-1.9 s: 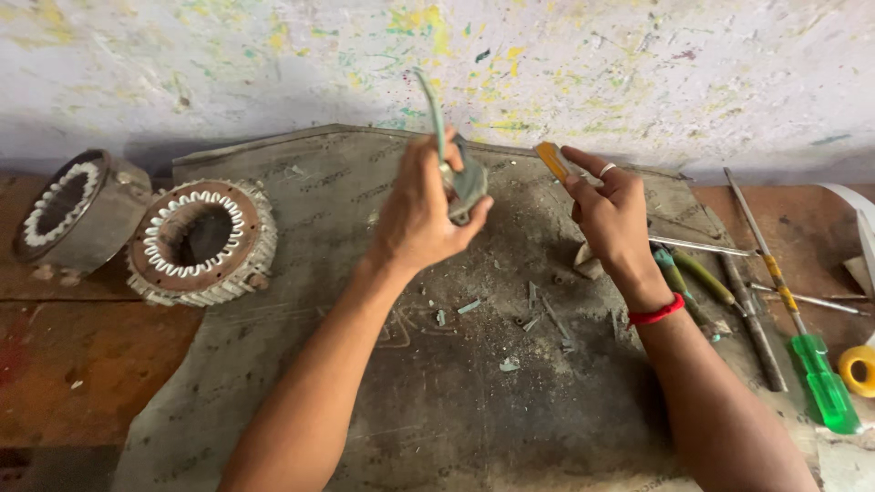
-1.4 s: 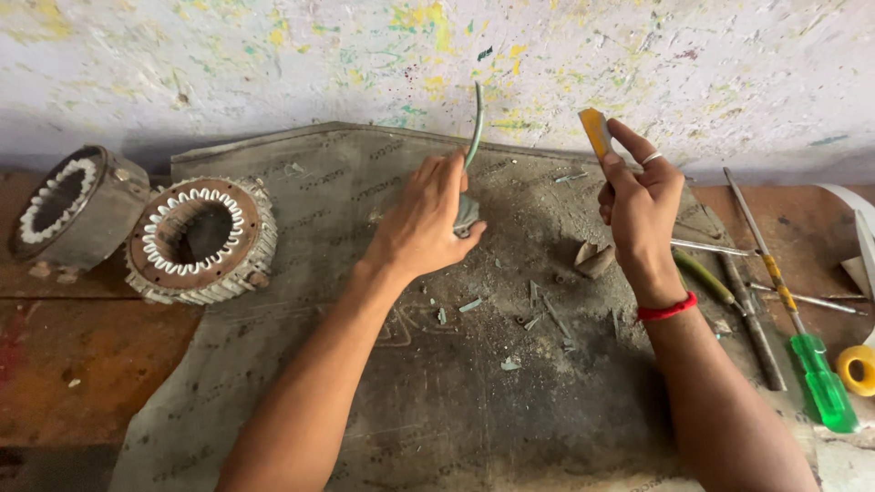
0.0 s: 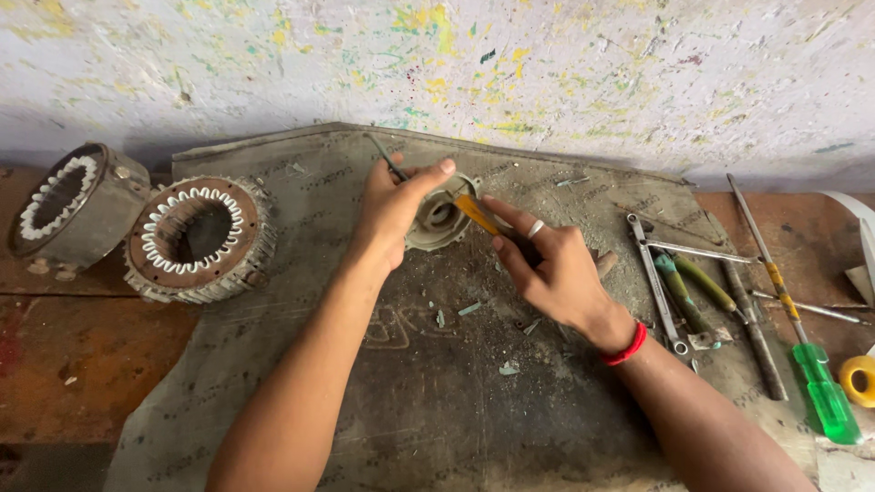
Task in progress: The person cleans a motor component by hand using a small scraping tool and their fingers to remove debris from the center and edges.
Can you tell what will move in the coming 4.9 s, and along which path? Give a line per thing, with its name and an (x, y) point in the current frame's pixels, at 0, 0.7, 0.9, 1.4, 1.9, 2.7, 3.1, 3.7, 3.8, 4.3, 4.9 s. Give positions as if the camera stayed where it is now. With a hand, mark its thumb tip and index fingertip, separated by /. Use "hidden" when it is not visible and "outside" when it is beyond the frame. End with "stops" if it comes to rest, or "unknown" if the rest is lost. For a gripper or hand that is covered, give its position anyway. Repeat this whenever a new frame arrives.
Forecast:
grey motor end cover with cable: (439, 212) (426, 224) stops
yellow scraper blade: (487, 223) (460, 242) (453, 242) stops
left hand: (445, 164)/(418, 163) (436, 168)/(423, 186) (434, 166)/(426, 183) (433, 168)/(422, 187) (430, 170)/(411, 195) stops
right hand: (501, 243)/(490, 198) (475, 259)/(461, 217) (464, 260)/(453, 215) (461, 257)/(452, 213) (457, 264)/(447, 221) (461, 261)/(447, 221) (462, 262)/(442, 220) (466, 260)/(442, 222) (469, 260)/(444, 223) (475, 257)/(449, 220) (464, 260)/(444, 221)

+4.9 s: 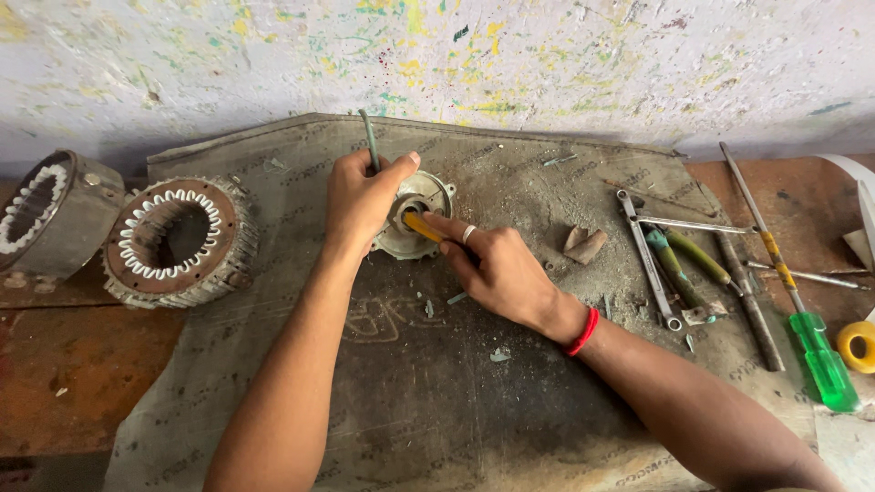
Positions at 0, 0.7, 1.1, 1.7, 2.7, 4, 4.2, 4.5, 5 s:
yellow scraper blade: (432, 234) (436, 232) (443, 232) (439, 232) (436, 237) (438, 240) (442, 233) (442, 218) (438, 233)
right hand: (447, 247)/(424, 208) (454, 248)/(428, 211) (460, 244)/(433, 210) (466, 250)/(437, 212) (458, 254)/(434, 218) (459, 255)/(429, 218) (465, 244)/(436, 213) (472, 246)/(442, 201) (459, 257)/(425, 214)

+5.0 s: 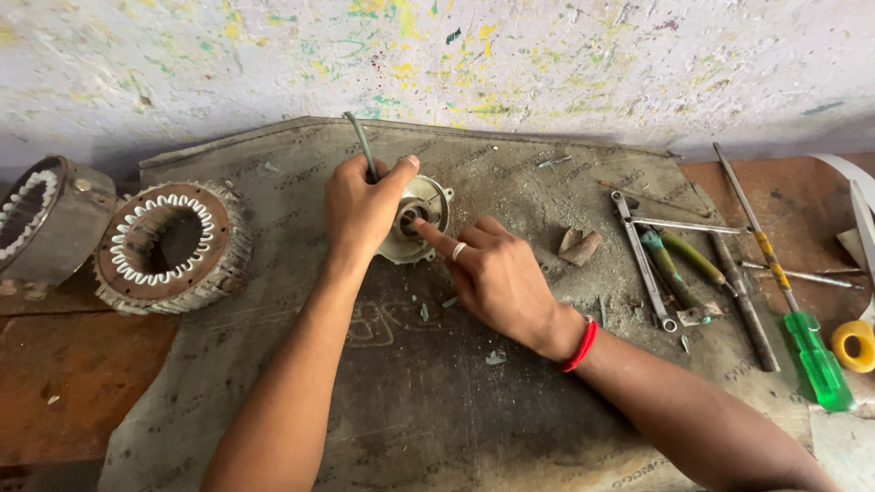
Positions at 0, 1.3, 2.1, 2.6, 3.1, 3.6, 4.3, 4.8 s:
right hand: (454, 262)/(419, 219) (450, 244)/(433, 221) (445, 254)/(426, 228) (444, 250)/(428, 223) (454, 257)/(433, 237) (453, 249)/(434, 219) (453, 248)/(435, 219) (475, 248)/(433, 226)

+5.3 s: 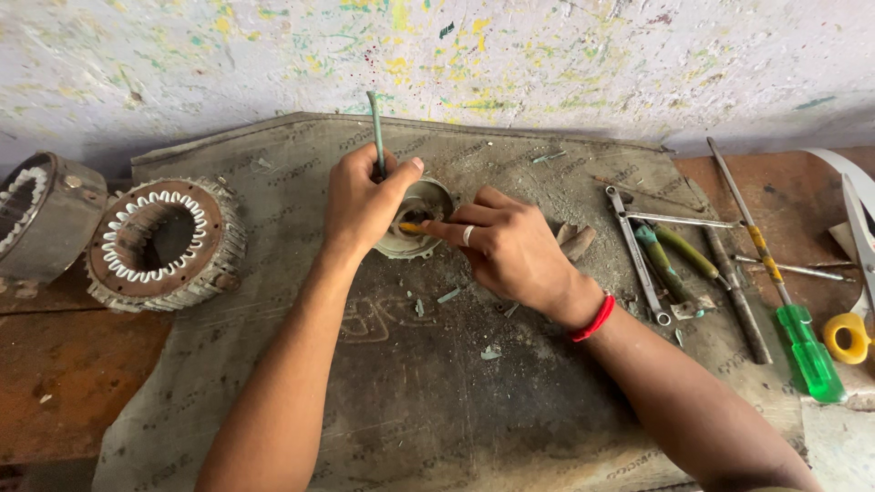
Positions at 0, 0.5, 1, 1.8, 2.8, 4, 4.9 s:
grey motor end cover with cable: (412, 217) (411, 218) (411, 217) (390, 158) (430, 186) (397, 183) (400, 187)
yellow scraper blade: (427, 231) (427, 231) (428, 230) (513, 154) (509, 162) (467, 203) (453, 225)
left hand: (415, 164)/(395, 184) (416, 163)/(396, 183) (413, 163)/(394, 183) (413, 149)/(386, 165) (456, 188)/(429, 168) (378, 134)/(366, 155) (386, 139)/(372, 153)
right hand: (463, 243)/(424, 227) (463, 249)/(424, 228) (454, 248)/(420, 225) (526, 181)/(520, 154) (510, 187)/(515, 156) (478, 225)/(474, 193) (465, 244)/(459, 215)

